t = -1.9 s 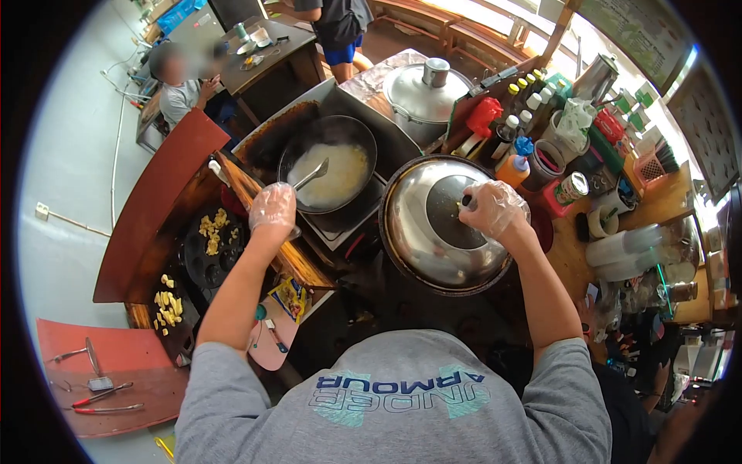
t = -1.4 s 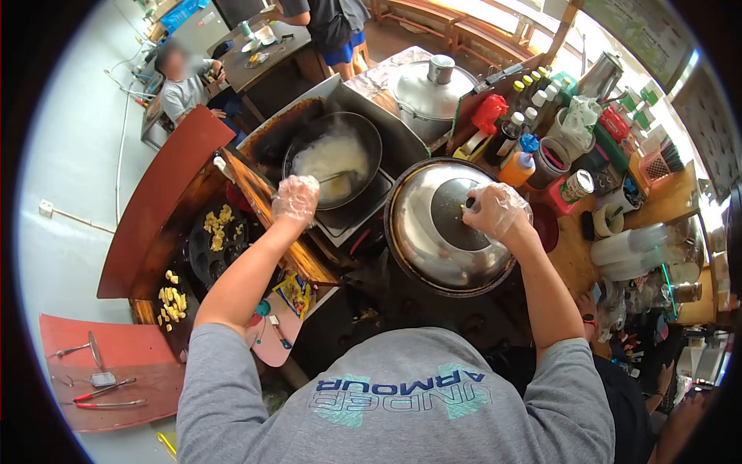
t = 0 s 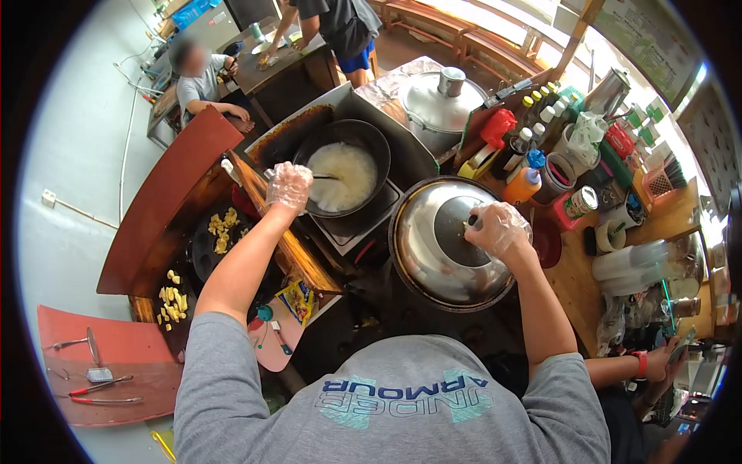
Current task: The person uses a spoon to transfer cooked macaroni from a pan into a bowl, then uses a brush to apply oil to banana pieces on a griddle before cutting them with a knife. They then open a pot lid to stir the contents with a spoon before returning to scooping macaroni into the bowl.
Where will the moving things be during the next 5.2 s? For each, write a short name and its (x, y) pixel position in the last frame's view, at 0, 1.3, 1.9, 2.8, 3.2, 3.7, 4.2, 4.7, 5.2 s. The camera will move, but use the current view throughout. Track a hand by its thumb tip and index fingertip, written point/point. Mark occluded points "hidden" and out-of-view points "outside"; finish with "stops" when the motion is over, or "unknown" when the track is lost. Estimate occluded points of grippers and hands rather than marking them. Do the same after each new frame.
metal tongs with slotted tips: (315, 177) (320, 170) (287, 218) (85, 337) (93, 342) (108, 360) (103, 373) stops
domed steel wok lid with glass center: (456, 244) (458, 240) (443, 221) (268, 231) (253, 276) (227, 308) (236, 260) (334, 167) (335, 171)
left hand: (300, 181)/(298, 175) (305, 180)/(304, 179) (271, 253)/(268, 239) (76, 372)/(74, 369) (80, 377)/(79, 374) (86, 378)/(86, 376) (96, 383)/(91, 375) (237, 413)/(234, 410) (303, 411)/(301, 408)
right hand: (472, 233)/(475, 216) (474, 229)/(477, 213) (456, 202)/(459, 185) (234, 231)/(235, 208) (213, 281)/(214, 257) (188, 314)/(186, 297) (200, 252)/(201, 231) (306, 147)/(313, 134) (310, 156)/(319, 143)

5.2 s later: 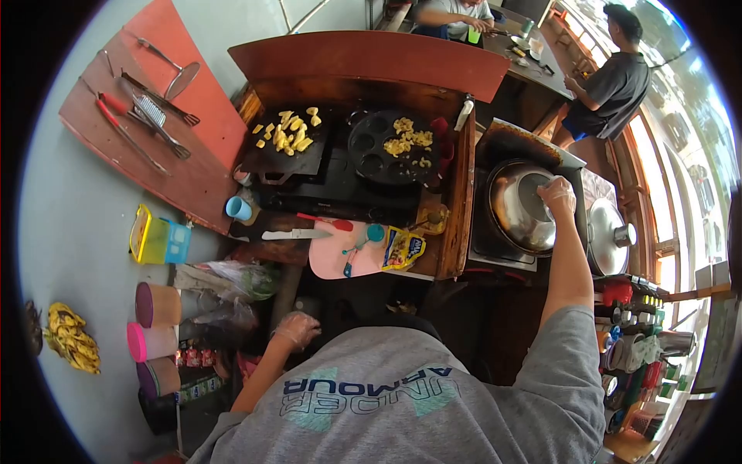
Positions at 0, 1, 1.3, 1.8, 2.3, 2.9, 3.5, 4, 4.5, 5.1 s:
red bowl: hidden (560, 379) (565, 379) (540, 290) (407, 197) (411, 203) (414, 189) (419, 178) (417, 169) (422, 184)
long-handled golden spoon: hidden (563, 370) (568, 368) (529, 275) (369, 157) (375, 139) (379, 126) (379, 140) (377, 129) (377, 122)
left hand: (318, 333)/(316, 327) (457, 316)/(463, 312) (516, 343)/(529, 339) (538, 261)/(540, 244) (347, 137)/(353, 138) (371, 133)/(387, 129) (369, 122)/(373, 122) (368, 124)/(368, 130) (363, 122)/(365, 121) (365, 126)/(372, 119)
right hand: (540, 188)/(550, 186) (552, 383)/(545, 379) (552, 391)/(547, 388) (546, 322)/(540, 326) (421, 234)/(427, 235) (424, 227)/(425, 236) (433, 208)/(430, 221) (429, 205)/(430, 207) (435, 185)/(436, 197) (435, 212)/(436, 214)

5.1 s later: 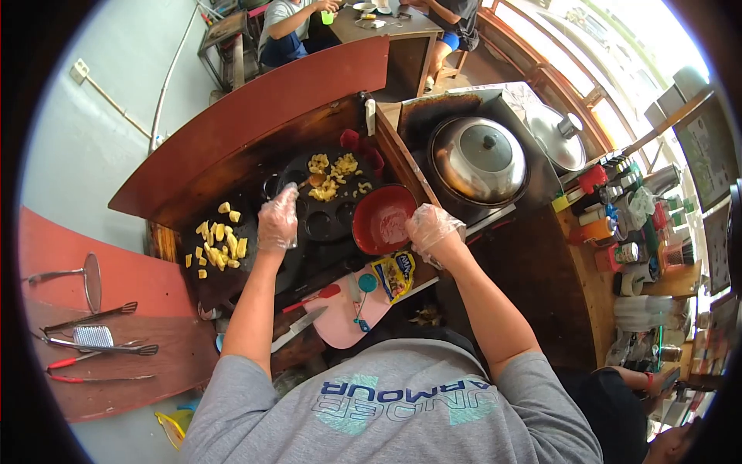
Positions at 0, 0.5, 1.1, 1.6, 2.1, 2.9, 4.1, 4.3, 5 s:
red bowl: (385, 219) (390, 229) (367, 204) (358, 199) (380, 216) (381, 214) (388, 231) (389, 234) (379, 210)
long-handled golden spoon: (299, 187) (299, 161) (293, 171) (296, 186) (301, 202) (299, 199) (314, 167) (320, 162) (313, 165)
left hand: (291, 199)/(293, 187) (291, 165)/(291, 161) (279, 165)/(278, 170) (286, 201)/(290, 191) (292, 204)/(293, 200) (284, 194)/(285, 200) (314, 153)/(315, 155) (314, 154)/(314, 164) (295, 157)/(299, 159)
right hand: (413, 236)/(415, 236) (417, 245)/(419, 246) (395, 217)/(396, 217) (388, 225)/(387, 218) (411, 240)/(411, 234) (405, 234)/(407, 231) (410, 253)/(416, 254) (412, 258)/(419, 254) (402, 216)/(402, 229)

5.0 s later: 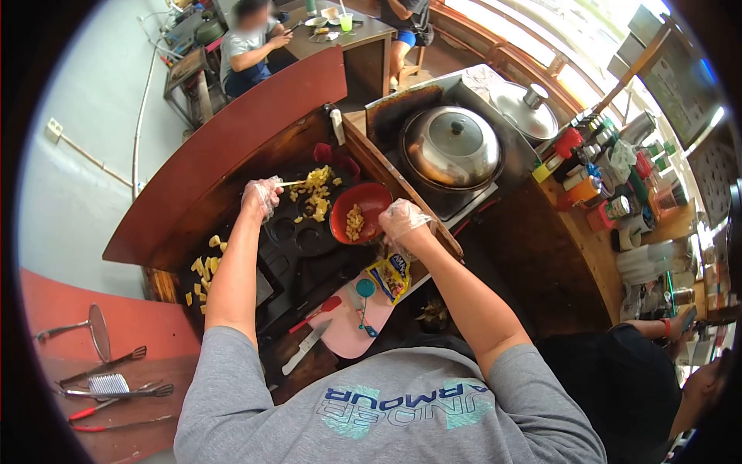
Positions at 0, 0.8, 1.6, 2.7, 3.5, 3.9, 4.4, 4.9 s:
red bowl: (361, 213) (368, 227) (392, 258) (386, 268) (385, 272) (393, 275) stops
long-handled golden spoon: (291, 183) (302, 228) (278, 187) (286, 183) (302, 188) (312, 169) (310, 172) (301, 177)
left hand: (273, 179)/(276, 180) (294, 240)/(292, 232) (274, 192)/(276, 184) (276, 189)/(279, 182) (287, 204)/(298, 189) (302, 188)/(308, 175) (299, 177)/(307, 171) (283, 179)/(293, 174)
right hand: (384, 215)/(387, 228) (395, 236)/(402, 244) (423, 266)/(425, 279) (416, 278)/(419, 289) (417, 280)/(420, 291) (423, 286)/(425, 297) stops

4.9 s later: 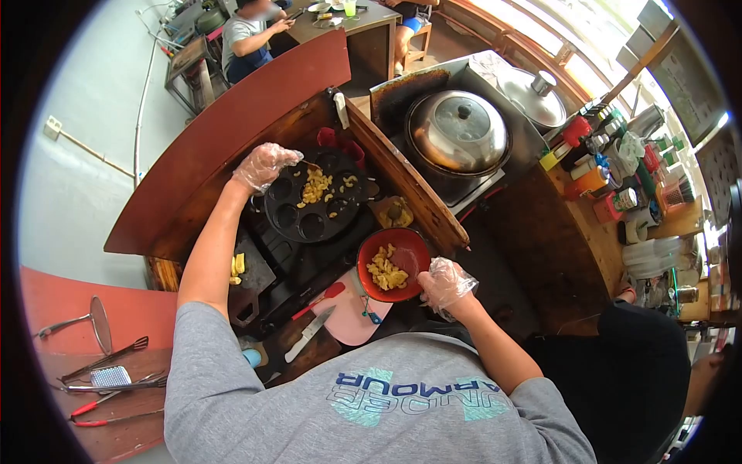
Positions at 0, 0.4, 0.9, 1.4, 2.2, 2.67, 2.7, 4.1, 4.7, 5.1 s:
red bowl: (393, 263) (392, 259) (400, 261) (423, 267) (452, 264) (422, 266) (419, 265) (368, 222) (366, 213) (349, 202)
long-handled golden spoon: (304, 161) (299, 182) (296, 187) (289, 192) (267, 199) (293, 187) (294, 187) (283, 199) (284, 204) (275, 204)
left hand: (285, 163)/(295, 158) (290, 186)/(302, 183) (273, 211)/(288, 194) (276, 215)/(279, 197) (262, 213)/(261, 203) (287, 205)/(288, 194) (288, 206)/(289, 194) (271, 194)/(273, 204) (266, 204)/(268, 207) (256, 205)/(261, 209)
right hand: (424, 274)/(426, 284) (423, 269)/(426, 279) (423, 280)/(434, 283) (445, 290)/(452, 285) (480, 289)/(485, 291) (455, 277)/(452, 281) (453, 276)/(451, 281) (397, 227)/(402, 240) (392, 217)/(396, 231) (374, 212)/(382, 219)

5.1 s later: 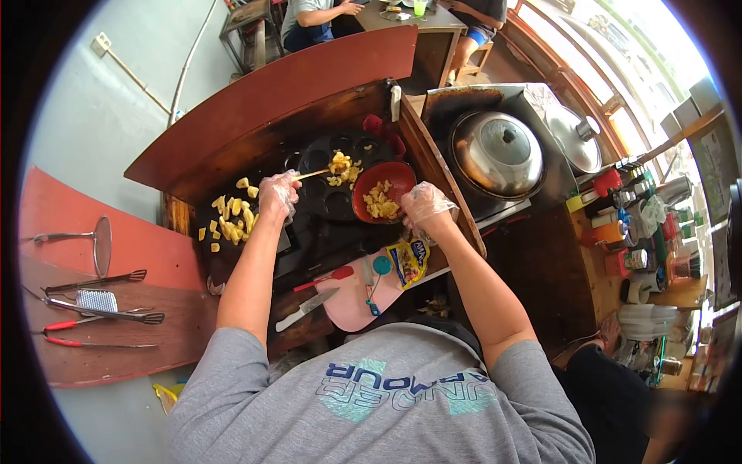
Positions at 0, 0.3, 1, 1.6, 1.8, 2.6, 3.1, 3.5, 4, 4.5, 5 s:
red bowl: (384, 191) (377, 184) (408, 214) (410, 237) (414, 239) (412, 255) (411, 260) (410, 262) (404, 262) (401, 264) (397, 257)
long-handled golden spoon: (311, 174) (344, 178) (308, 184) (330, 142) (345, 132) (377, 165) (371, 171) (366, 165) (367, 162) (345, 161) (325, 166)
left hand: (291, 170)/(295, 176) (323, 194)/(328, 184) (300, 193)/(299, 188) (322, 140)/(328, 136) (334, 137)/(339, 132) (360, 170)/(375, 168) (353, 172)/(370, 172) (349, 167)/(363, 169) (348, 167)/(362, 167) (334, 168)/(345, 162) (315, 180)/(317, 171)
right hand: (405, 207)/(411, 215) (400, 202)/(408, 209) (434, 228)/(435, 241) (437, 254)/(436, 267) (441, 256)/(439, 268) (439, 273)/(437, 281) (438, 278)/(436, 288) (438, 279)/(435, 288) (431, 277)/(430, 288) (430, 278)/(430, 289) (427, 270)/(427, 280)

